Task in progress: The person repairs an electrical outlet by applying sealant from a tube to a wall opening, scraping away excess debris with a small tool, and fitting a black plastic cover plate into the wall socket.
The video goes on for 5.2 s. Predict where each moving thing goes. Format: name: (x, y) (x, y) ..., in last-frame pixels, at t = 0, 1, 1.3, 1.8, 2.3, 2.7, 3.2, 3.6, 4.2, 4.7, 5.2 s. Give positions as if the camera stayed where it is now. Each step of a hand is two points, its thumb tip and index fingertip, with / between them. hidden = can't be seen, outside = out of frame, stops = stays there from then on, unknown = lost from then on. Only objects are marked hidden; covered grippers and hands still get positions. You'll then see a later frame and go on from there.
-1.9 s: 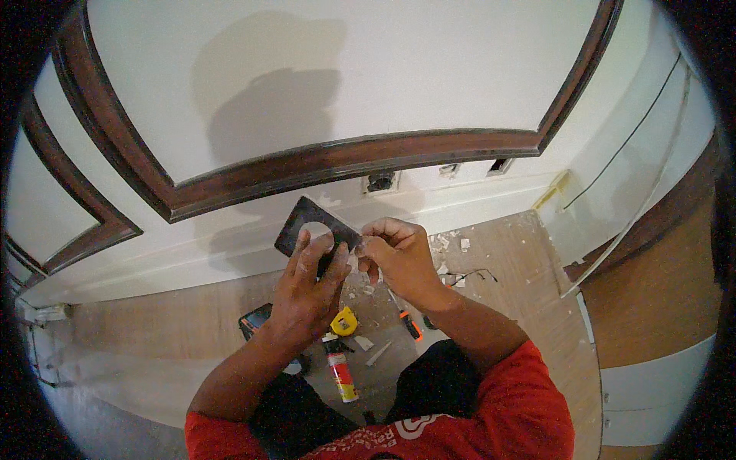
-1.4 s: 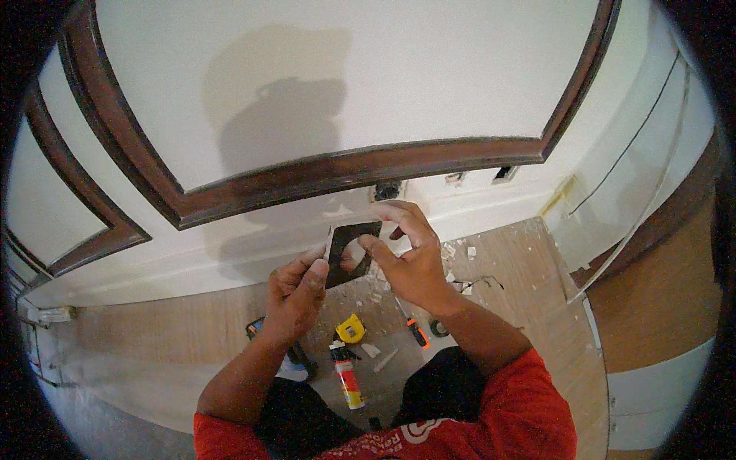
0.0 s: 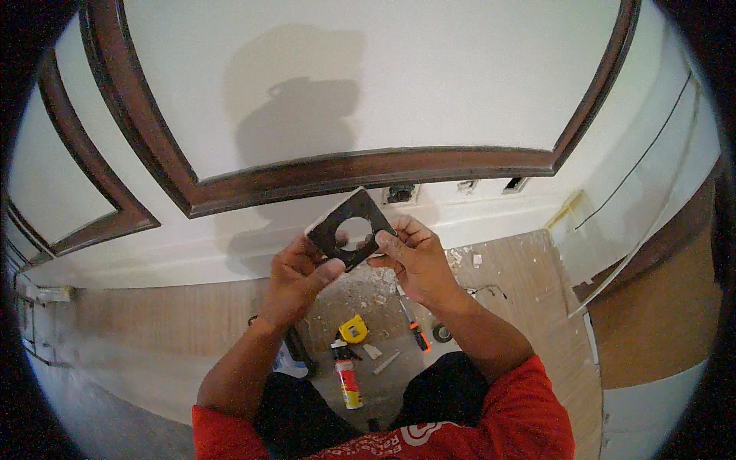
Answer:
black plastic cover plate: (352, 231) (346, 242) (337, 247) (355, 254) (348, 246) (347, 248) (343, 249) (340, 254) (345, 255) (343, 258) (338, 253)
left hand: (339, 262)/(332, 227) (359, 282)/(357, 250) (357, 293)/(362, 257) (365, 296)/(361, 261) (364, 293)/(369, 259) (366, 294)/(370, 257) (364, 294)/(367, 259) (362, 299)/(365, 264) (364, 300)/(362, 267) (366, 300)/(366, 265) (361, 295)/(358, 255)
right hand: (380, 237)/(380, 232) (380, 259)/(379, 238) (384, 264)/(381, 249) (384, 253)/(380, 243) (382, 263)/(381, 248) (383, 259)/(379, 249) (381, 263)/(379, 250) (383, 267)/(380, 254) (382, 265)/(378, 254) (379, 262)/(380, 255) (382, 259)/(373, 244)

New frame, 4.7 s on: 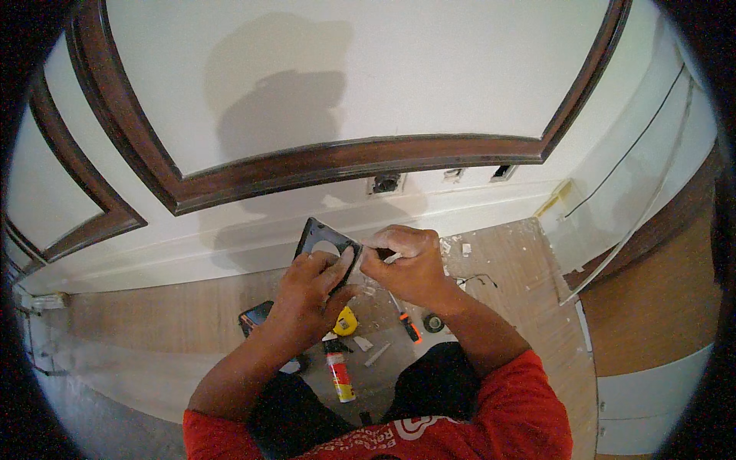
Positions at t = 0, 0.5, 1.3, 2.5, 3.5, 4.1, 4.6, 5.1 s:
black plastic cover plate: (327, 250) (321, 245) (324, 238) (269, 211) (331, 274) (342, 301) (337, 285) (331, 248)
thin strip of masking tape: hidden hidden hidden hidden hidden (376, 293) (377, 286) (386, 234)
left hand: (352, 292)/(351, 256) (347, 287)/(342, 246) (326, 277)/(330, 246) (249, 231)/(256, 209) (325, 287)/(328, 262) (333, 308)/(339, 289) (330, 293)/(332, 278) (312, 260)/(308, 249)
right hand: (364, 253)/(364, 245) (366, 250)/(357, 235) (363, 258)/(364, 249) (373, 241)/(385, 254) (356, 282)/(348, 267) (361, 305)/(364, 295) (351, 288)/(353, 278) (403, 225)/(400, 226)

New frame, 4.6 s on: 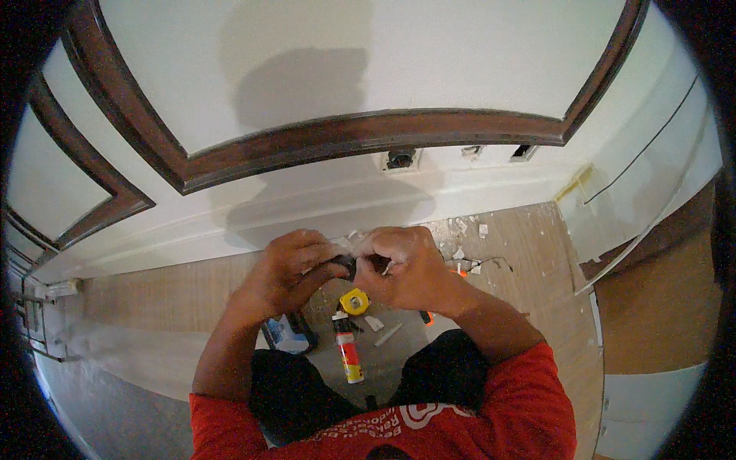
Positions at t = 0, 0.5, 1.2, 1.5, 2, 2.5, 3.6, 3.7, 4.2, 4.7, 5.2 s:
black plastic cover plate: (344, 266) (339, 226) (375, 260) (360, 253) (298, 206) (293, 198) (339, 226) (337, 226) (344, 230) (352, 235) (312, 206)
thin strip of masking tape: (386, 268) (399, 214) (437, 197) (426, 232) (394, 315) (385, 336) (384, 364) stops
left hand: (337, 274)/(339, 259) (318, 240)/(314, 228) (364, 280)/(363, 254) (360, 268)/(361, 260) (279, 226)/(295, 212) (272, 212)/(286, 202) (320, 235)/(307, 197) (321, 237)/(303, 198) (323, 247)/(317, 207) (336, 237)/(318, 199) (292, 216)/(295, 196)
right hand: (358, 269)/(361, 259) (415, 204)/(412, 205) (434, 183)/(425, 187) (458, 173)/(449, 172) (507, 165)/(505, 183) (396, 334)/(387, 328) (388, 222)/(388, 209) (387, 221)/(387, 209) (393, 227)/(398, 221) (399, 224)/(403, 228) (422, 242)/(419, 230)

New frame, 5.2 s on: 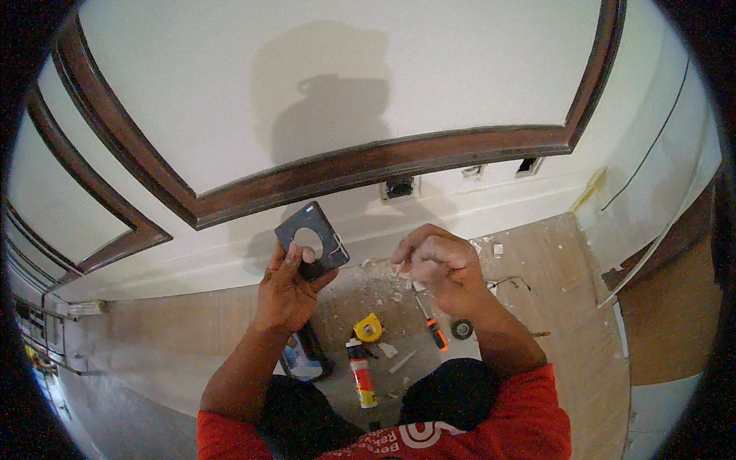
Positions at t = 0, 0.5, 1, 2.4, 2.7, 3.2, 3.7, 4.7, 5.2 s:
black plastic cover plate: (312, 240) (307, 240) (333, 234) (400, 196) stops
left hand: (292, 251)/(295, 232) (294, 252)/(292, 231) (314, 238)/(319, 222) (376, 204)/(380, 193) (372, 201)/(372, 196) (377, 194)/(371, 195) (375, 192)/(370, 198) (375, 182)/(369, 194) (375, 183)/(374, 194)
right hand: (403, 275)/(405, 262) (371, 300)/(374, 292) (428, 376)/(438, 371) (415, 195)/(423, 187) (414, 191)/(421, 181) (419, 184)/(423, 183) (420, 179)/(420, 181) (416, 176)/(419, 182) (415, 174)/(418, 178)

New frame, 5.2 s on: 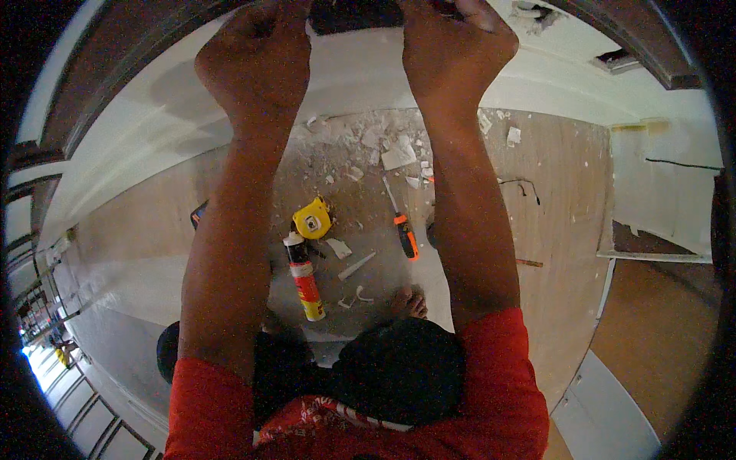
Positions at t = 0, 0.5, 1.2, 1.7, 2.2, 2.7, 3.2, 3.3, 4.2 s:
left hand: outside/(297, 16) (281, 10)/(273, 8) (317, 17)/(294, 21) (321, 16)/(297, 24) (320, 17)/(294, 23) (332, 36)/(304, 42) (335, 41)/(314, 46) (340, 40)/(318, 44) (334, 37)/(307, 45)
right hand: outside outside (400, 16)/(407, 22) (404, 20)/(422, 32) (390, 29)/(414, 35) (393, 27)/(409, 34) (388, 32)/(417, 42) (389, 29)/(420, 41) (401, 14)/(450, 29)

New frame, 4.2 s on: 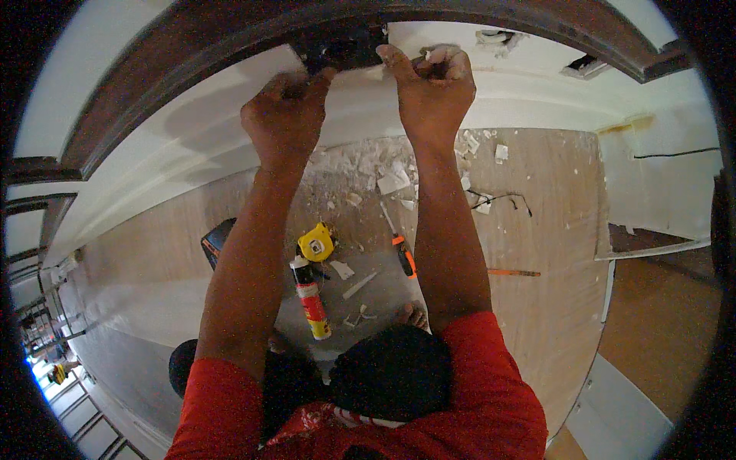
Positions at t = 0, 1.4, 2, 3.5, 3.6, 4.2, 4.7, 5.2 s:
left hand: (327, 77)/(304, 85) (307, 54)/(289, 74) (309, 47)/(293, 62) (262, 330)/(256, 302) (262, 330)/(256, 302) (270, 335)/(265, 296) (279, 272)/(272, 243) (306, 269)/(294, 244)
right hand: (382, 54)/(425, 62) (380, 41)/(434, 51) (376, 31)/(441, 45) (404, 88)/(391, 66) (403, 88)/(391, 65) (420, 117)/(430, 98) (461, 189)/(472, 173) (421, 228)/(424, 215)

